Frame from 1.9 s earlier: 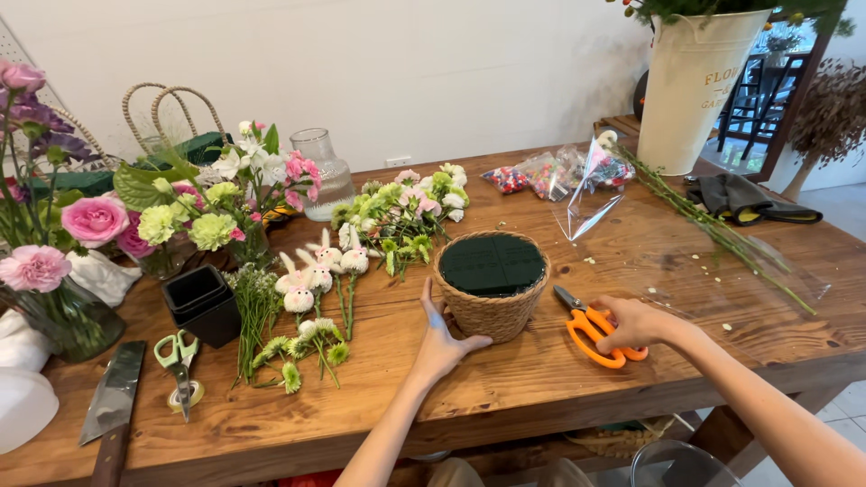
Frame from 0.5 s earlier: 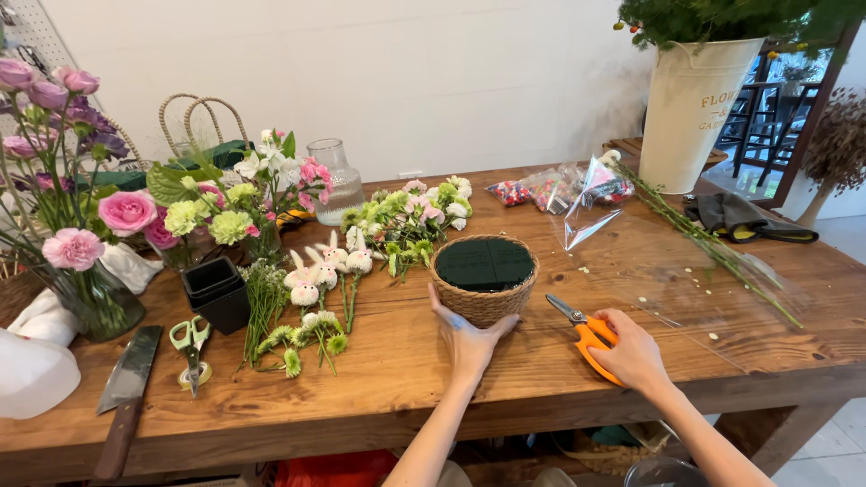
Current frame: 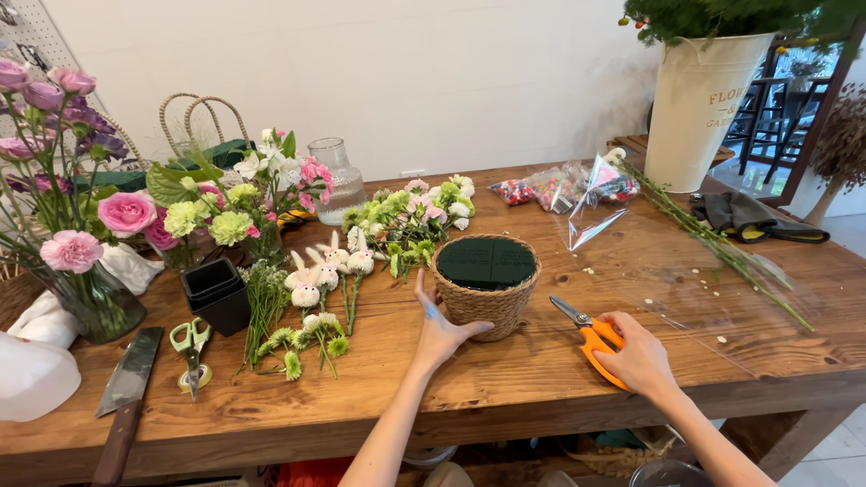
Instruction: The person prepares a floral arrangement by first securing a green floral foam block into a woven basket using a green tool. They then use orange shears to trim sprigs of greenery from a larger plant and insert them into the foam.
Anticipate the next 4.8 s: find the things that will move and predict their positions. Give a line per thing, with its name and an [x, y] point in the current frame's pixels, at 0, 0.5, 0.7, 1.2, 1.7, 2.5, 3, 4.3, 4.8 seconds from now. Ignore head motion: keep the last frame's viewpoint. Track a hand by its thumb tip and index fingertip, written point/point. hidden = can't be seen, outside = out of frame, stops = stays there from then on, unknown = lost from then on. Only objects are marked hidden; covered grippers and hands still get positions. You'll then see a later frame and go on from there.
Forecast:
woven basket with green floral foam: [486, 285] [485, 286] [485, 286] [494, 297] [524, 291] [524, 291] [524, 291] hidden hidden
orange-handled shears: [595, 338] [593, 337] [593, 336] [599, 331] [604, 323] [588, 326] [583, 334] [727, 208] [758, 158]
left hand: [493, 326]/[418, 270] [485, 304]/[414, 263] [468, 285]/[415, 258] [464, 323]/[431, 300] [587, 388]/[563, 330] [465, 295]/[447, 280] [480, 273]/[451, 265] [477, 160]/[473, 164] [629, 21]/[635, 32]
right hand: [594, 353]/[599, 320] [593, 353]/[596, 320] [592, 352]/[596, 318] [595, 341]/[604, 311] [584, 315]/[589, 320] [576, 313]/[585, 314] [564, 322]/[578, 317] [698, 207]/[701, 206] [740, 160]/[731, 152]

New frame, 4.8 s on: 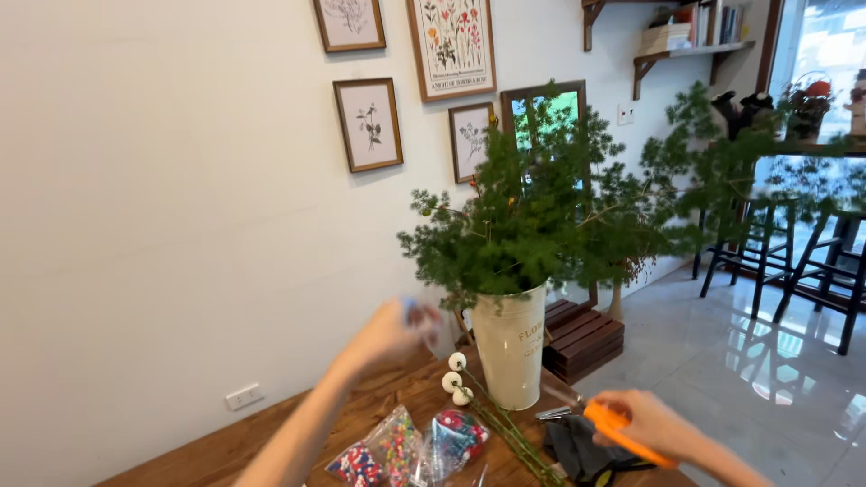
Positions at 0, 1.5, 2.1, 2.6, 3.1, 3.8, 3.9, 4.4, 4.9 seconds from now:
orange-handled shears: [612, 426] [633, 244] [630, 239] [611, 230] [607, 222] [639, 241] [645, 250] [619, 321] [614, 336]
sparse fern branch with dark stem: [444, 250] [480, 185] [481, 159] [490, 159] [483, 107] [335, 67] [336, 99] [426, 296] [426, 431]
left hand: [430, 325]/[441, 330] [483, 201]/[473, 199] [471, 170]/[480, 169] [510, 173]/[480, 171] [481, 123]/[466, 108] [315, 82]/[284, 90] [313, 140]/[316, 142] [424, 357]/[418, 357] [402, 374]/[405, 373]
right hand: [595, 435]/[584, 410] [612, 248]/[609, 239] [611, 244]/[609, 234] [591, 238]/[591, 226] [587, 230]/[589, 219] [617, 246]/[618, 236] [623, 255]/[624, 245] [599, 325]/[596, 316] [597, 341]/[595, 331]

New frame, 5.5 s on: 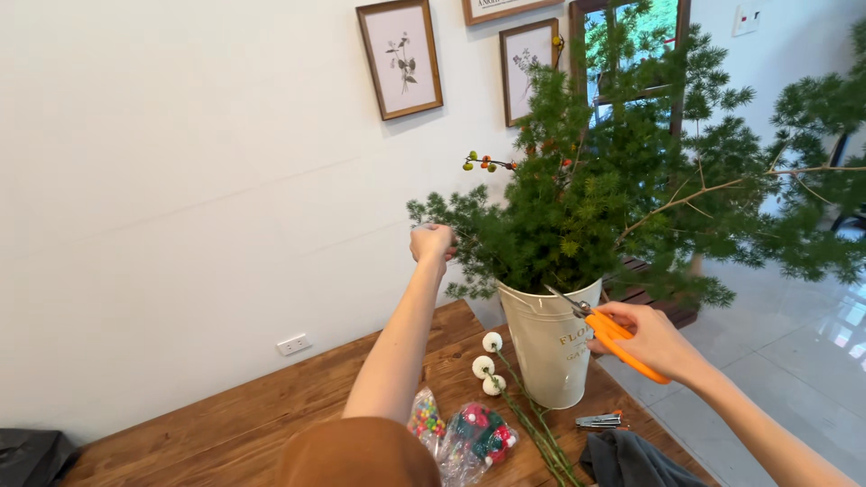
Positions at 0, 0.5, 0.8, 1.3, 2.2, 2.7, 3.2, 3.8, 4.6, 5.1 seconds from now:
orange-handled shears: [610, 334] [628, 341] [632, 346] [654, 351] [703, 405] outside outside outside outside outside
bushy fern branch with pale stem: [470, 237] [476, 227] [476, 213] [386, 132] [302, 327] outside outside outside outside outside
left hand: [444, 233]/[449, 233] [467, 227]/[465, 221] [459, 207]/[456, 205] [339, 114]/[315, 114] [208, 309]/[191, 299] outside outside outside outside outside
right hand: [594, 347]/[589, 316] [607, 352]/[605, 323] [608, 356]/[606, 327] [626, 361]/[625, 329] [667, 424]/[672, 391] outside outside outside outside outside

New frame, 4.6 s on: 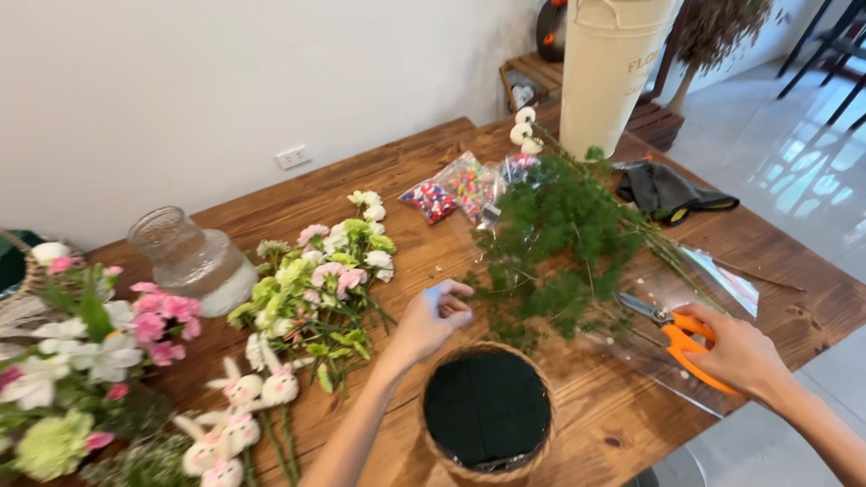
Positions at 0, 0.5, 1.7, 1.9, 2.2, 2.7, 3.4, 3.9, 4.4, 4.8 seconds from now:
orange-handled shears: [683, 340] [672, 332] [655, 330] [645, 341] [725, 377] [632, 371] [578, 382] [574, 388] [597, 373] [588, 412]
small green fern sprig: hidden hidden hidden hidden [589, 358] [595, 408] [472, 377] [490, 375] [458, 381] [450, 398]
left hand: [470, 316]/[474, 296] [567, 312]/[556, 269] [580, 314]/[588, 303] [577, 321]/[582, 306] [583, 370]/[590, 331] [577, 418]/[573, 398] [452, 409]/[444, 407] [468, 394]/[465, 388] [447, 389]/[431, 396] [442, 402]/[421, 412]
right hand: [678, 348]/[676, 316] [672, 347]/[674, 310] [649, 351]/[652, 310] [646, 354]/[648, 320] [685, 387]/[694, 354] [582, 393]/[589, 367] [540, 405]/[545, 376] [547, 418]/[547, 373] [565, 385]/[571, 374] [556, 408]/[563, 406]

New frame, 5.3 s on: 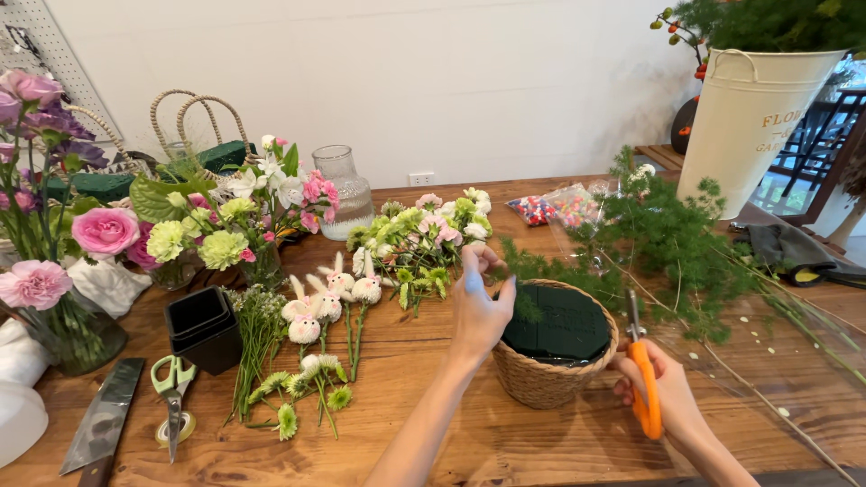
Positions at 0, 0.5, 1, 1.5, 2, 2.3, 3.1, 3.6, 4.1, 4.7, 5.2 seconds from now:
orange-handled shears: [643, 372] [536, 447] [480, 442] [484, 435] [490, 426] [499, 426] [629, 470] [641, 407] [616, 387] [680, 394] [638, 362]
small green fern sprig: [521, 273] [431, 303] [412, 342] [429, 350] [433, 348] [420, 325] [519, 306] [515, 303] [506, 296] [504, 309] [504, 309]
left hand: [511, 279]/[494, 264] [430, 309]/[397, 309] [418, 350]/[383, 343] [431, 364]/[403, 350] [437, 358]/[407, 348] [438, 336]/[407, 326] [497, 319]/[502, 292] [508, 314]/[505, 285] [493, 312]/[499, 285] [591, 279]/[585, 248] [586, 282]/[589, 270]
right hand: [614, 358]/[615, 357] [500, 431]/[509, 459] [448, 413]/[447, 442] [457, 400]/[448, 437] [460, 391]/[457, 429] [468, 397]/[467, 431] outside/[601, 478] [612, 389]/[619, 382] [596, 370]/[598, 366] [647, 363]/[639, 383] [616, 328]/[605, 351]

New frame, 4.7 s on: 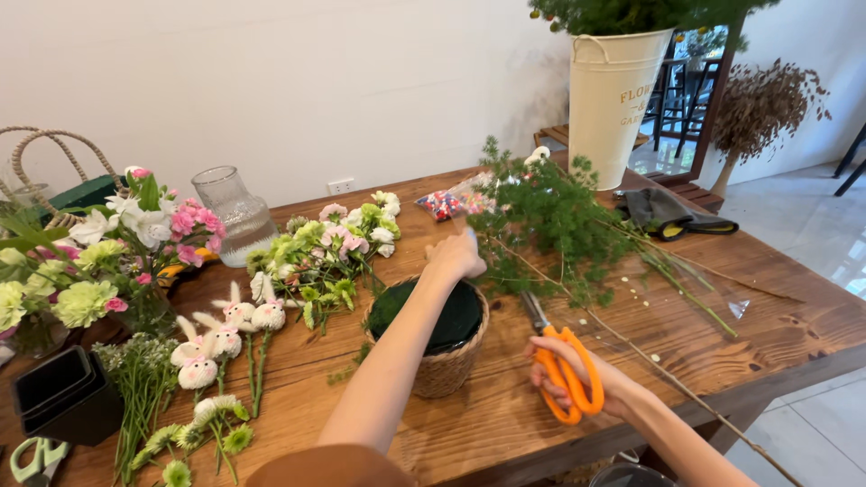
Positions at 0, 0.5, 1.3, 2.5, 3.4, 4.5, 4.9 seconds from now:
orange-handled shears: [560, 361] [530, 336] [548, 309] [458, 432] [427, 457] [431, 449] [432, 446]
fuller green fern sprig: hidden [499, 270] [478, 296] [399, 403] [350, 399] [407, 313] [408, 314]
left hand: [477, 267]/[470, 237] [481, 269]/[484, 256] [473, 296]/[488, 269] [349, 406]/[355, 383] [350, 417]/[341, 404] [416, 312]/[408, 305] [415, 315]/[408, 316]
right hand: [530, 338]/[527, 357] [507, 309]/[502, 332] [512, 303]/[523, 298] [413, 437]/[439, 414] [386, 468]/[418, 458] [402, 477]/[427, 424] [401, 472]/[426, 421]

